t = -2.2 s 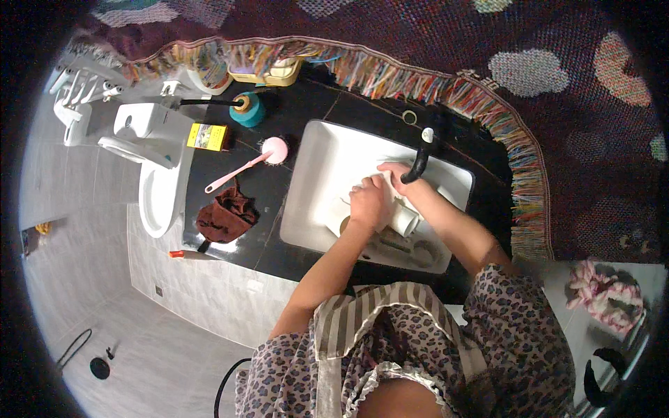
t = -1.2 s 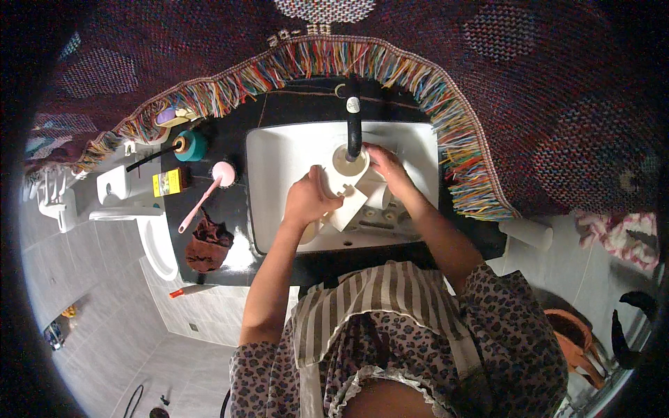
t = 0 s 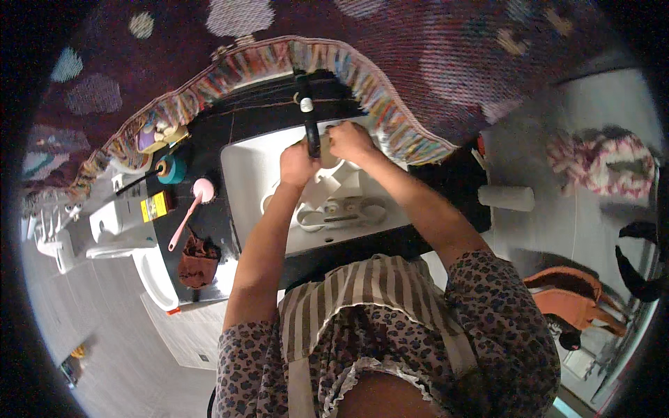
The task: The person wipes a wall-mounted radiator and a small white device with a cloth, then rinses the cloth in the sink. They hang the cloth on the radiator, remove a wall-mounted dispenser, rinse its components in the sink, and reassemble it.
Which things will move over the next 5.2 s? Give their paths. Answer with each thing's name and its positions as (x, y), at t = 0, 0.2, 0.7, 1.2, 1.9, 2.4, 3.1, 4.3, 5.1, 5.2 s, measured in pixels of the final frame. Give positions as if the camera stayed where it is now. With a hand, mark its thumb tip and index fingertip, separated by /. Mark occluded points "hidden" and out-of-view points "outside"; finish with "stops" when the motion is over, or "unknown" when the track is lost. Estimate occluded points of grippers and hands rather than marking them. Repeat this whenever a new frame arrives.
white toothbrush holder dispenser: (311, 176) (311, 176) (315, 166) (339, 173) (352, 168) (364, 171) (369, 168) (342, 178) (339, 189) (338, 190)
left hand: (320, 156)/(314, 147) (311, 155)/(300, 155) (269, 180)/(264, 163) (319, 178)/(306, 156) (311, 163)/(302, 144) (321, 155)/(323, 146) (324, 162)/(325, 161) (328, 155)/(328, 154) (343, 158)/(333, 163) (342, 150)/(331, 163)
right hand: (336, 142)/(336, 136) (333, 146)/(332, 141) (365, 146)/(359, 142) (387, 164)/(387, 152) (402, 174)/(400, 155) (413, 187)/(409, 178) (423, 167)/(417, 160) (382, 195)/(372, 166) (342, 195)/(341, 163) (343, 195)/(346, 160)

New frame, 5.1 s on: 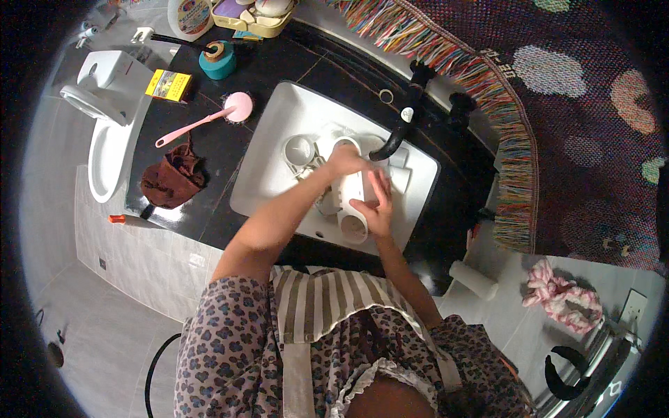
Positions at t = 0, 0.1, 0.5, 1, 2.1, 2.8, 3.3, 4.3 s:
white toothbrush holder dispenser: (352, 193) (352, 194) (363, 198) (356, 194) (348, 190) (352, 187) (358, 196) (343, 181)
left hand: (375, 170)/(358, 166) (381, 163)/(362, 167) (363, 189)/(367, 172) (359, 179)/(362, 166) (321, 162)/(324, 152) (340, 140)/(338, 129) (319, 171)/(329, 167) (327, 149)/(331, 147)
right hand: (353, 200)/(372, 173) (354, 201)/(376, 173) (368, 207)/(378, 185) (368, 225)/(378, 208) (372, 218)/(375, 201) (370, 219)/(375, 204) (392, 215)/(398, 202) (382, 186)/(403, 171)

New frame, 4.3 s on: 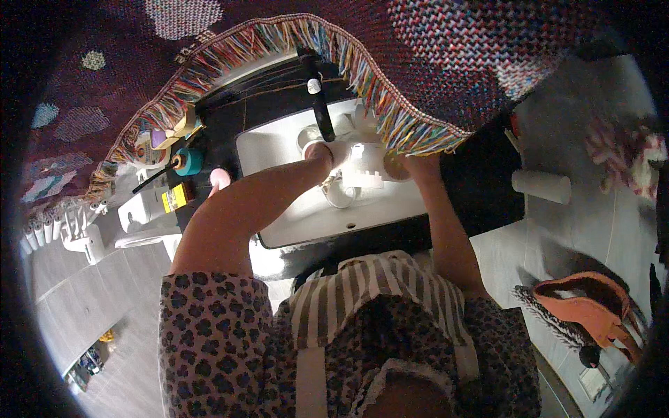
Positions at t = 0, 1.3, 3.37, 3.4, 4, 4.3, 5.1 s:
white toothbrush holder dispenser: (361, 162) (362, 160) (382, 167) (382, 167) (366, 157) (363, 159) (387, 170)
left hand: (335, 144)/(338, 140) (324, 136)/(322, 131) (328, 127)/(339, 125) (331, 128)/(340, 127) (323, 118)/(330, 116) (322, 114)/(332, 121) (326, 160)/(335, 155)
right hand: (390, 145)/(399, 119) (407, 155)/(401, 142) (420, 170)/(417, 155) (419, 172)/(415, 157) (402, 170)/(397, 152) (388, 163)/(377, 138) (424, 175)/(412, 160)

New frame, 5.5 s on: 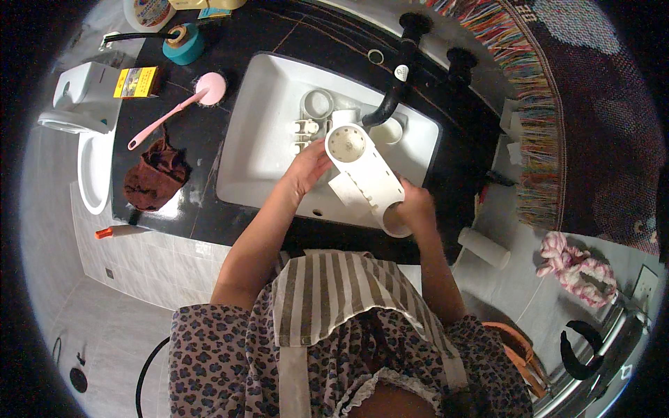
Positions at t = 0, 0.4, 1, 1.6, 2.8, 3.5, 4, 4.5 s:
white toothbrush holder dispenser: (366, 178) (364, 172) (375, 169) (353, 169) (334, 129) (304, 128) (324, 130) (322, 123)
left hand: (328, 140)/(337, 138) (334, 128)/(344, 123) (344, 129)/(346, 114) (323, 126)/(324, 131) (282, 110)/(282, 109) (237, 125)/(244, 115) (263, 102)/(273, 112) (270, 119)/(271, 123)
right hand: (403, 201)/(396, 177) (394, 199)/(392, 171) (393, 201)/(397, 180) (407, 161)/(396, 158) (293, 131)/(297, 103) (347, 112)/(343, 102) (377, 126)/(366, 121) (363, 132)/(383, 108)

